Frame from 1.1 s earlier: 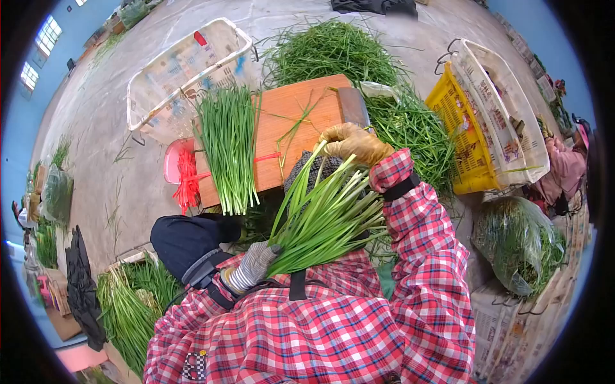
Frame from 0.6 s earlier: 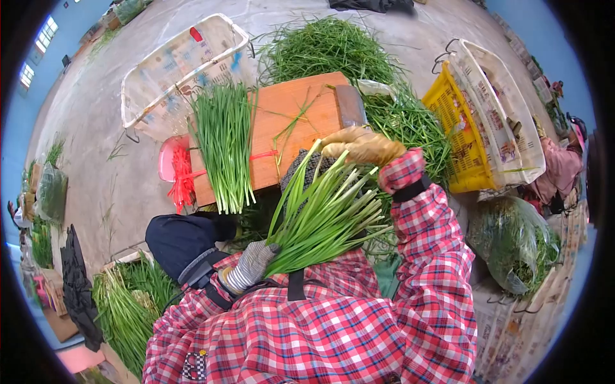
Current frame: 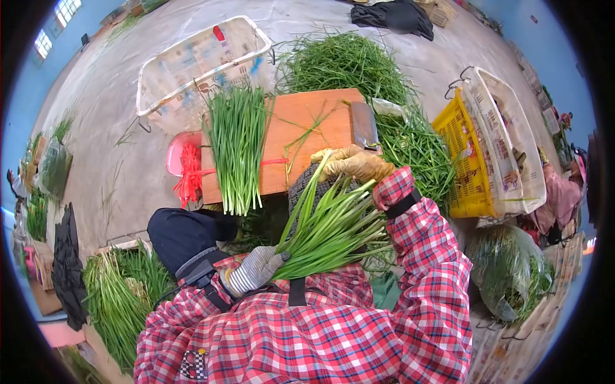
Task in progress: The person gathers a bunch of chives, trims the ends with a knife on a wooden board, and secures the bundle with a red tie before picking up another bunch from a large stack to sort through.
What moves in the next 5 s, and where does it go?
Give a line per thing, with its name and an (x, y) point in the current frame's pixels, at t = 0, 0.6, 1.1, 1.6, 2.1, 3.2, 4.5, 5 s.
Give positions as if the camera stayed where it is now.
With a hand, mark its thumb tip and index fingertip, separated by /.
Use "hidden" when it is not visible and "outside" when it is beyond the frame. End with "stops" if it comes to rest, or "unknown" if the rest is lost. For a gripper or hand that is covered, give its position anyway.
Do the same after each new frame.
bunch of green chives: (325, 230) (317, 233) (318, 229) (315, 232) (319, 234) (321, 219) (443, 159) (424, 113)
left hand: (286, 255)/(291, 251) (277, 244)/(285, 237) (273, 237)/(286, 232) (277, 232)/(290, 229) (283, 241)/(298, 241) (260, 234)/(275, 226) (338, 180)/(349, 165) (308, 228)/(320, 228)
right hand: (326, 172)/(321, 176) (369, 164)/(360, 171) (420, 213)/(413, 204) (378, 181)/(356, 179) (381, 239)/(378, 205) (422, 112)/(429, 84) (518, 151)/(517, 140) (501, 70)/(503, 55)

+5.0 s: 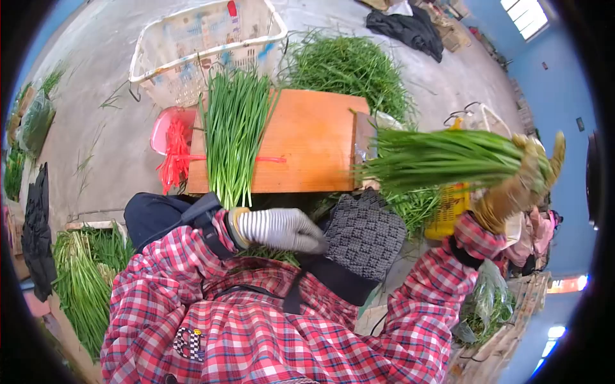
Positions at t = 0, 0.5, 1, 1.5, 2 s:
bunch of green chives: (450, 159) (316, 119) (295, 163) stops
left hand: (314, 247)/(321, 245) (288, 175)/(304, 179) (276, 193)/(301, 201) (277, 203)/(300, 211) (277, 214)/(292, 216)
right hand: (531, 147)/(535, 133) (285, 213)/(266, 197) (316, 224)/(311, 220) (282, 253)/(281, 259) (303, 204)/(302, 204)

